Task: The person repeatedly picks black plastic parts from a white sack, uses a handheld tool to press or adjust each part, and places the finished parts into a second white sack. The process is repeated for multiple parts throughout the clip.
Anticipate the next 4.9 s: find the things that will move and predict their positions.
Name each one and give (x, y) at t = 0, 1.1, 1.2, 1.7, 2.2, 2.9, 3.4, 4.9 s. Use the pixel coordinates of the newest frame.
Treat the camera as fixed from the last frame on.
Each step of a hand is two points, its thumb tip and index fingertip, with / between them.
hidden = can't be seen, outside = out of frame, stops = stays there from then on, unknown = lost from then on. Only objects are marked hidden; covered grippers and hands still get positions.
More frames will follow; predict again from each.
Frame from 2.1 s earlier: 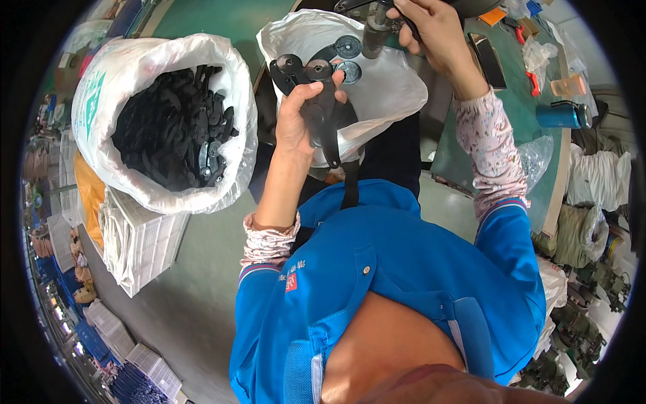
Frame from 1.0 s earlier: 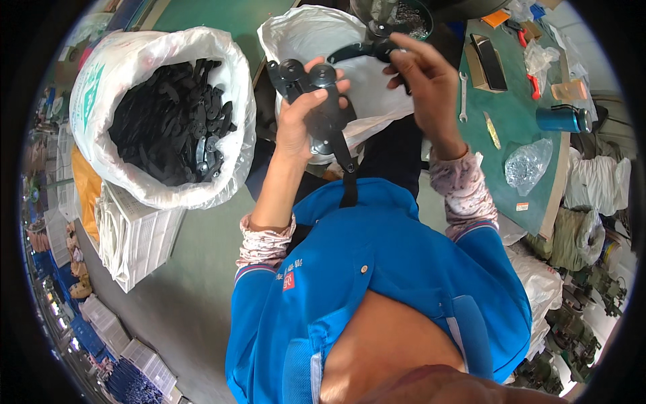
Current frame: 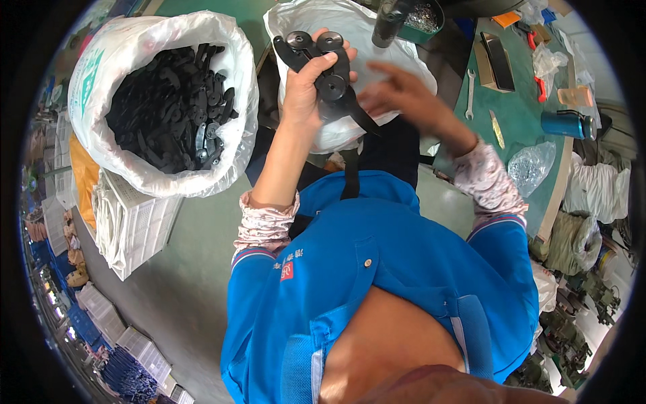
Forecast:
bunch of black plastic parts: (325, 73) (344, 89) (348, 89) (356, 90) (342, 91) (340, 92) (339, 79) (355, 80)
black plastic hinged part: hidden hidden hidden hidden (390, 115) (423, 2) hidden hidden
left hand: (333, 56)/(326, 32) (357, 65)/(359, 60) (356, 62)/(363, 58) (375, 80)/(381, 76) (331, 57)/(351, 76) (328, 52)/(348, 64) (312, 43)/(336, 50) (357, 78)/(360, 60)
right hand: (372, 86)/(362, 65) outside outside (381, 65)/(374, 62) (391, 122)/(369, 102) outside (383, 108)/(370, 114) (410, 6)/(399, 17)

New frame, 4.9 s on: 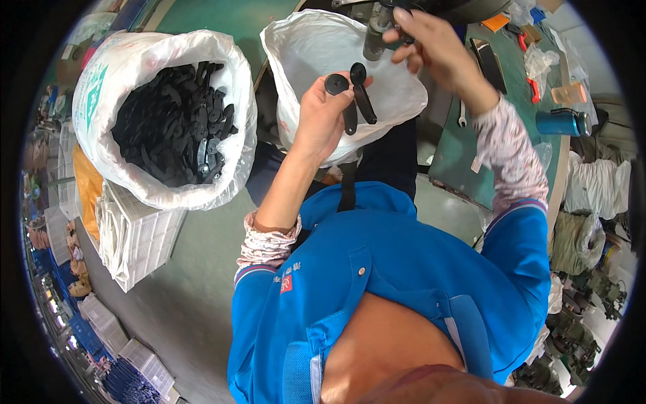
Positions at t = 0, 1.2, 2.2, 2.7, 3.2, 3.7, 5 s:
left hand: (351, 92)/(353, 73) (304, 79)/(266, 54) (231, 111)/(184, 93) (226, 118)/(194, 85) (213, 115)/(201, 85) (209, 114)/(204, 78) (232, 107)/(217, 85)
right hand: (397, 18)/(389, 29) outside (364, 115)/(357, 85) (370, 148)/(363, 131) (369, 151)/(362, 137) (365, 150)/(357, 138) (361, 153)/(354, 141)

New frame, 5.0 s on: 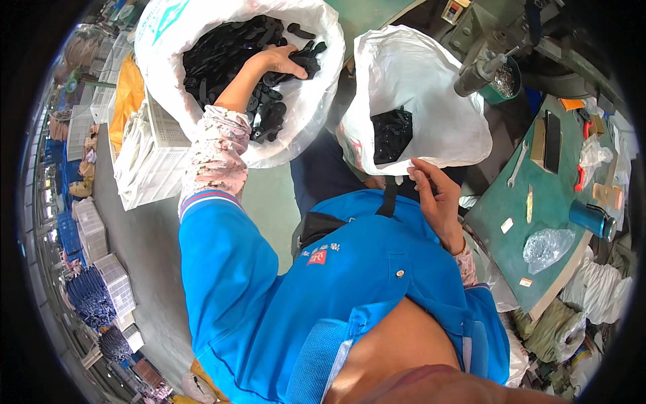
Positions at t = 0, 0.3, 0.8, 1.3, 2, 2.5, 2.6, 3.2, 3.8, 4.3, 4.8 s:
bunch of black plastic parts: (301, 63) (303, 65) (303, 62) (259, 47) (237, 60) (267, 71) (267, 73) (333, 92) (417, 95) (429, 104) (430, 121)
black plastic hinged part: hidden hidden hidden hidden hidden hidden hidden (385, 67) (512, 64) (505, 69) hidden
left hand: (305, 78)/(296, 50) (301, 83)/(297, 53) (302, 81)/(296, 66) (269, 58)/(262, 51) (224, 57)/(227, 57) (273, 65)/(269, 62) (273, 70)/(267, 65) (340, 82)/(338, 73) (430, 95)/(428, 85) (438, 119)/(440, 107) (447, 133)/(444, 120)
right hand: (416, 174)/(414, 161) (416, 174)/(413, 159) (412, 177)/(411, 163) (417, 177)/(416, 165) (391, 138)/(380, 131) (283, 95)/(284, 107) (280, 104)/(280, 114) (400, 69)/(383, 69) (536, 48)/(528, 37) (477, 103)/(479, 82) (471, 112)/(462, 95)

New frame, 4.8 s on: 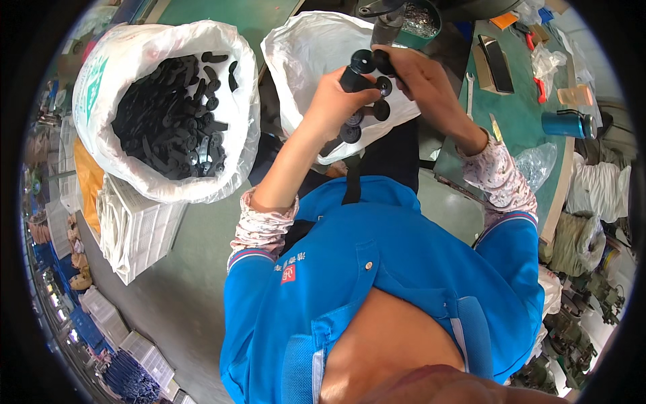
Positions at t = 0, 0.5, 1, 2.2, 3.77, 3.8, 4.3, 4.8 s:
bunch of black plastic parts: (359, 91) (353, 79) (339, 76) (338, 90) (343, 74) (344, 73) hidden hidden
black plastic hinged part: (385, 63) (414, 6) (414, 6) hidden hidden hidden hidden hidden
black plastic hinged part: hidden hidden hidden (515, 342) (406, 13) (406, 13) hidden hidden
black plastic hinged part: hidden hidden hidden hidden hidden hidden (391, 63) (429, 6)
left hand: (380, 95)/(374, 84) (353, 74)/(352, 68) (331, 60)/(335, 58) (320, 62)/(337, 72) (322, 50)/(334, 46) (327, 51)/(338, 48) (361, 69)/(363, 55) (363, 81)/(368, 69)
right hand: (392, 65)/(379, 53) outside (416, 45)/(403, 26) (533, 328)/(512, 344) (382, 108)/(374, 91) (376, 115)/(368, 103) (402, 66)/(392, 42) outside

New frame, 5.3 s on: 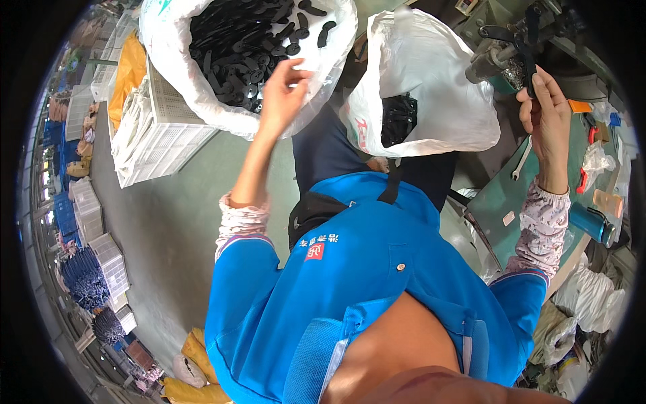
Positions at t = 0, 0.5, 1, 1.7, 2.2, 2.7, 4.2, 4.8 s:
left hand: (305, 80)/(303, 61) (272, 112)/(270, 59) (276, 76)/(277, 40) (283, 52)/(271, 19) (289, 65)/(275, 29) (290, 68)/(286, 24) (294, 77)/(301, 40) (297, 82)/(298, 48)
right hand: (536, 77)/(527, 64) (525, 76)/(532, 60) (423, 148)/(435, 116) (418, 161)/(424, 137) (425, 163)/(427, 142) (419, 164)/(420, 146) (410, 164)/(409, 149) (408, 163)/(406, 149)

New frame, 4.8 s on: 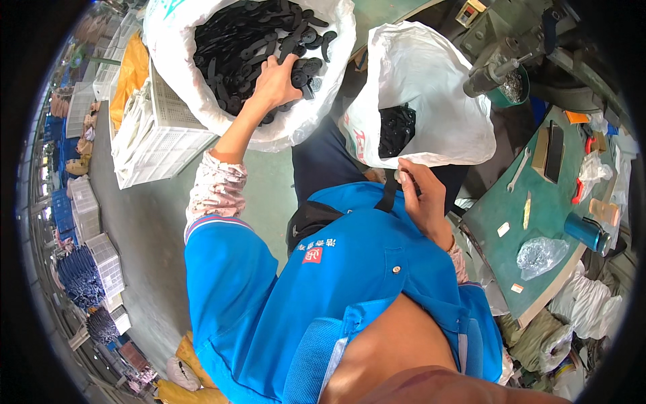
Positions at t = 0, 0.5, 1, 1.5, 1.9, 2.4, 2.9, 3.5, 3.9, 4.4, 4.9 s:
bunch of black plastic parts: (300, 71) (302, 69) (304, 61) (257, 56) (258, 48) (302, 62) (293, 64) (376, 53) (414, 62) (414, 70) (417, 87)
black plastic hinged part: hidden hidden hidden hidden hidden hidden (334, 81) (423, 103) (522, 78) (507, 59) hidden
left hand: (296, 92)/(297, 58) (298, 89)/(300, 57) (299, 82)/(296, 48) (267, 41)/(242, 32) (237, 35)/(240, 38) (277, 42)/(295, 34) (269, 49)/(282, 45) (370, 39)/(377, 35) (412, 62)/(419, 40) (414, 78)/(426, 46) (428, 99)/(435, 61)
right hand: (404, 175)/(402, 161) (401, 176)/(399, 162) (400, 176)/(398, 161) (406, 174)/(404, 159) (402, 171)/(401, 156) (342, 65)/(335, 77) (339, 75)/(330, 75) (430, 117)/(431, 97) (535, 93)/(531, 77) (523, 74)/(517, 61) (463, 104)/(471, 88)

